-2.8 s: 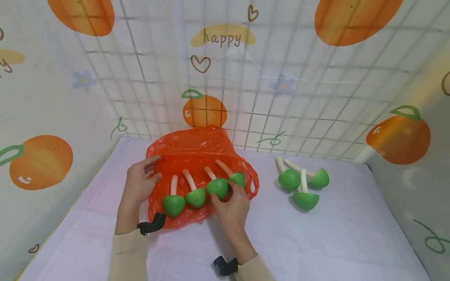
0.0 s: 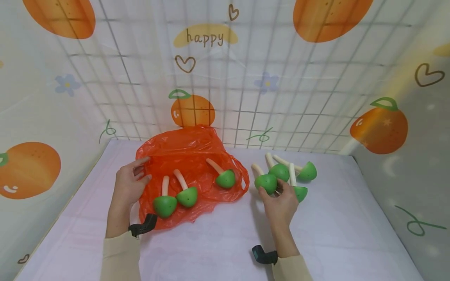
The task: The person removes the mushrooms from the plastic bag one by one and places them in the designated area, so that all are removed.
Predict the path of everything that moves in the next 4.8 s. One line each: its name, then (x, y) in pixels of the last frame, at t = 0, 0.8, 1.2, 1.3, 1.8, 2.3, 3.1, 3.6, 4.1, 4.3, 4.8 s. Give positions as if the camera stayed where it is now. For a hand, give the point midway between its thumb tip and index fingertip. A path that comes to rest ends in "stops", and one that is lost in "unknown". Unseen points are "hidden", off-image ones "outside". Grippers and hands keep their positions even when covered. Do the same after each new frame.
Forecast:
green-capped toy mushroom: (186, 194) (186, 194) (186, 194) (186, 194) (186, 194) (186, 194) (186, 194) (187, 193) (186, 192) (188, 190) (196, 185)
right hand: (282, 182) (285, 186) (286, 184) (286, 183) (265, 176) (231, 176) (208, 186) (204, 189) (203, 188) (205, 187) (214, 182)

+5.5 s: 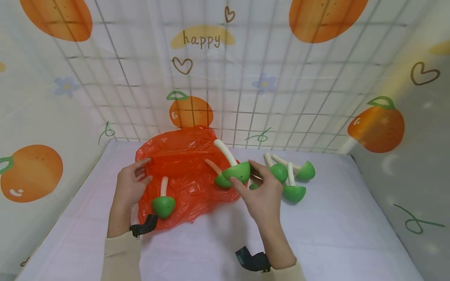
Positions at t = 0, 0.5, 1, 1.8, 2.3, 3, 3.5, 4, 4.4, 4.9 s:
green-capped toy mushroom: (236, 170) (270, 171) (282, 179) (280, 183) (281, 186) (277, 191) (279, 197) (274, 199) stops
right hand: (254, 168) (287, 168) (299, 176) (297, 181) (295, 185) (292, 191) (295, 196) (293, 200) (285, 190) (225, 188)

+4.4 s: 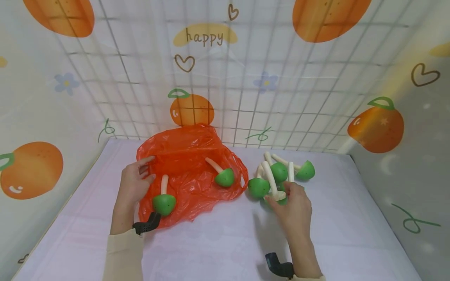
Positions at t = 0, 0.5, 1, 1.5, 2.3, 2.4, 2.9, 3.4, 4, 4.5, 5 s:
green-capped toy mushroom: (164, 201) (164, 201) (164, 201) (163, 201) (167, 198) (170, 196) (187, 189) (217, 177) (271, 161) (303, 162) (321, 171)
right hand: (286, 189) (226, 187) (191, 196) (181, 200) (183, 198) (186, 197) (204, 189) (233, 178) (286, 165) (316, 166) (333, 173)

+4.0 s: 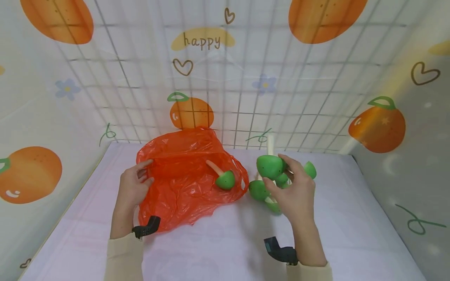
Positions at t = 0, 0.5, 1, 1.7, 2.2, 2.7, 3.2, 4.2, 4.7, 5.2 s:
green-capped toy mushroom: (270, 163) (302, 164) (322, 172) (319, 183) (317, 186) stops
right hand: (285, 166) (316, 167) (334, 173) (333, 184) (329, 187) (328, 187) (333, 182) (274, 168) (248, 174) (239, 174)

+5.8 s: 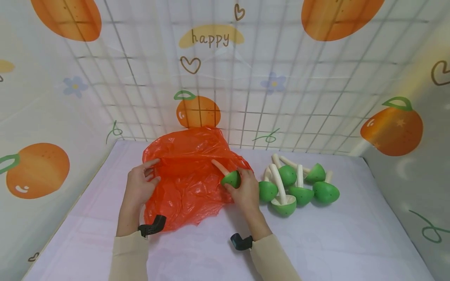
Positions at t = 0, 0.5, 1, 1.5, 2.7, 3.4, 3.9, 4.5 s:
green-capped toy mushroom: (230, 178) (230, 178) (226, 179) (232, 177) (312, 174) (352, 188) (359, 199) (350, 203)
right hand: (246, 175) (245, 174) (242, 176) (248, 175) (328, 172) (369, 186) (376, 197) (369, 202)

